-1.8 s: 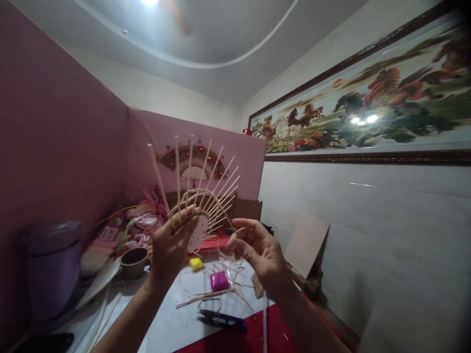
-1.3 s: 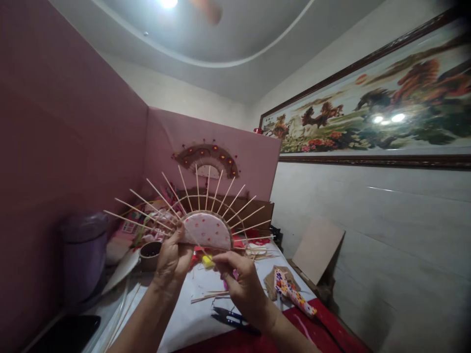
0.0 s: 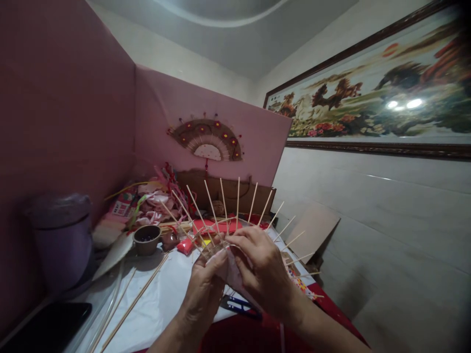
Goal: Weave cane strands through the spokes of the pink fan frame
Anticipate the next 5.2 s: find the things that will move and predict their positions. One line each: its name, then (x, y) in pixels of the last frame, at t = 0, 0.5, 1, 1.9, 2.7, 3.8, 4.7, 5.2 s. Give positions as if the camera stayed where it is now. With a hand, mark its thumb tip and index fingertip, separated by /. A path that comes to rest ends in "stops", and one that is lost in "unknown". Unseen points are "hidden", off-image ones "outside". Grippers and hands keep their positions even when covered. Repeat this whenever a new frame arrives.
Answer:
pink fan frame with wooden spokes: (233, 265) (231, 274) (229, 276) (231, 272) (225, 271) (253, 314) stops
thin cane strand: (213, 231) (207, 234) (205, 232) (210, 225) (208, 225) (249, 253) stops
floral hot glue gun: (300, 285) (300, 285) (300, 285) (285, 270) hidden (279, 258) (277, 257) (273, 254)
left hand: (227, 249)/(223, 234) (228, 252)/(226, 238) (231, 253)/(227, 238) (209, 241)/(206, 221) (207, 238)/(202, 217) (252, 275)/(236, 242) (252, 275)/(239, 245) (252, 276)/(239, 248)
right hand: (235, 250)/(224, 241) (219, 241)/(213, 240) (220, 240)/(213, 239) (299, 273)/(294, 268) unknown

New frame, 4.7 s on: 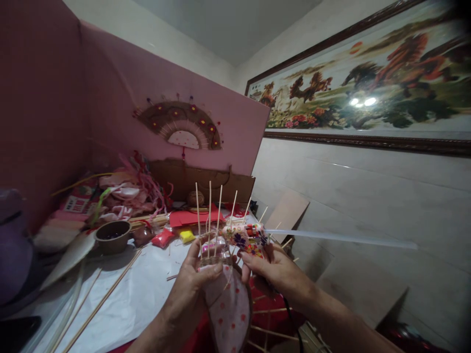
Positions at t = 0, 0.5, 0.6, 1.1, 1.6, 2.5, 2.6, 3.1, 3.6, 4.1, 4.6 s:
pink fan frame with wooden spokes: (229, 299) (228, 299) (228, 299) (228, 299) (228, 299) (228, 298) (228, 298) (228, 297) (223, 292) (216, 292) (225, 295)
thin cane strand: (225, 241) (226, 243) (226, 243) (225, 243) (225, 243) (226, 242) (226, 242) (225, 242) (220, 236) (214, 230) (226, 237)
floral hot glue gun: (252, 241) (249, 240) (249, 239) (248, 239) (247, 239) (250, 239) (251, 238) (272, 234) (314, 229) (260, 249) (261, 255)
left hand: (226, 261)/(214, 234) (225, 262)/(214, 237) (225, 261)/(214, 237) (226, 261)/(214, 237) (226, 262)/(214, 237) (225, 262)/(213, 237) (225, 263)/(212, 237) (224, 259)/(209, 235) (214, 252)/(201, 225) (206, 251)/(193, 218) (220, 256)/(210, 229)
right hand: (240, 250)/(246, 280) (240, 253)/(249, 280) (241, 253)/(252, 277) (240, 253)/(253, 276) (241, 252)/(252, 275) (241, 251)/(252, 274) (242, 250)/(253, 274) (262, 249)/(266, 273) (304, 238)/(301, 237) (267, 254)/(263, 244) (253, 246)/(249, 245)

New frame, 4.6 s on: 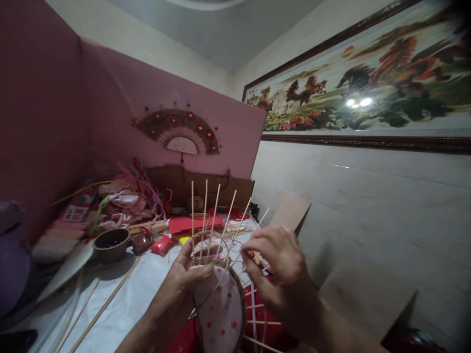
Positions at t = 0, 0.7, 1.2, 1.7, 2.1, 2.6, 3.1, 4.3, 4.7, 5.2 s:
left hand: (218, 263)/(208, 236) (222, 269)/(214, 238) (222, 270)/(213, 237) (222, 271)/(214, 237) (224, 271)/(216, 240) stops
right hand: (250, 252)/(246, 251) (221, 244)/(223, 244) (221, 242)/(223, 245) (221, 241)/(223, 244) (222, 239)/(223, 244) (227, 241)/(223, 244) (226, 240)/(222, 243) (245, 224)/(246, 220) (254, 236)/(246, 243) (236, 251)/(227, 237)

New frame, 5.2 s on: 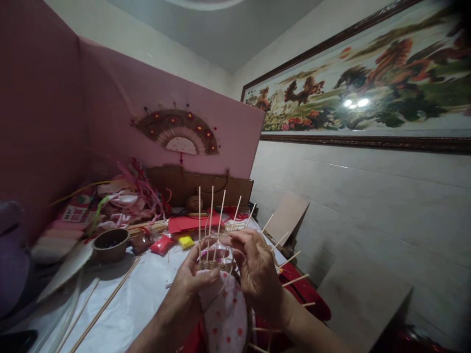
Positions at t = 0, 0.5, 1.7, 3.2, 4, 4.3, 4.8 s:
left hand: (225, 270)/(217, 239) (225, 270)/(218, 239) (225, 269)/(218, 238) (222, 268)/(212, 237) (218, 264)/(210, 238) (218, 263)/(210, 236) (220, 267)/(213, 238)
right hand: (236, 250)/(227, 236) (238, 250)/(228, 233) (236, 247)/(227, 228) (245, 245)/(238, 229) (254, 245)/(246, 229) (252, 248)/(244, 231) (250, 250)/(243, 234)

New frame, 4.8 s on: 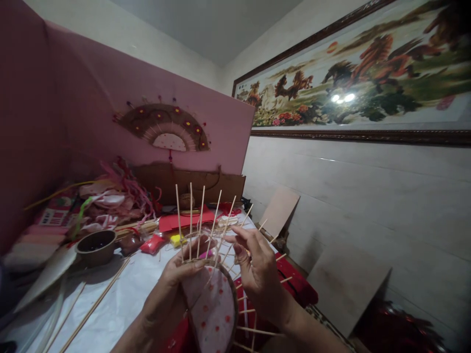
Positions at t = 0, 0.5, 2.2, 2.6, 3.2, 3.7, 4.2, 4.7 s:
floral hot glue gun: (258, 255) (258, 255) (307, 239) (340, 257) (250, 257) stops
left hand: (209, 263)/(203, 234) (203, 264)/(196, 229) (197, 262)/(194, 223) (201, 263)/(196, 226) (207, 267)/(207, 232) (208, 269)/(210, 240) stops
right hand: (239, 244)/(231, 229) (289, 239)/(281, 241) (297, 231)/(295, 236) (321, 268)/(307, 254) (247, 269)/(238, 268) (247, 263)/(237, 264) (246, 265)/(241, 276) (246, 264)/(243, 274)

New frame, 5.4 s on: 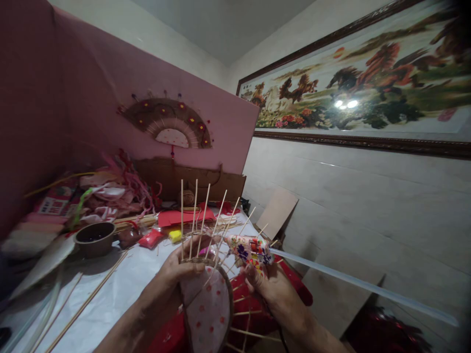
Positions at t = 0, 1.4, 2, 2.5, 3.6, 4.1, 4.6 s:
pink fan frame with wooden spokes: (208, 302) (207, 302) (208, 302) (207, 302) (190, 291) (189, 294) (199, 300)
thin cane strand: (215, 243) (215, 243) (215, 243) (215, 243) (191, 229) (195, 231) (209, 241)
left hand: (207, 265)/(208, 237) (207, 263)/(208, 235) (207, 265)/(208, 237) (208, 263)/(208, 235) (179, 250)/(180, 230) (182, 252)/(185, 223) (197, 261)/(201, 231)
right hand: (245, 263)/(240, 273) (247, 261)/(245, 277) (247, 261)/(248, 280) (249, 260)/(249, 281) unknown

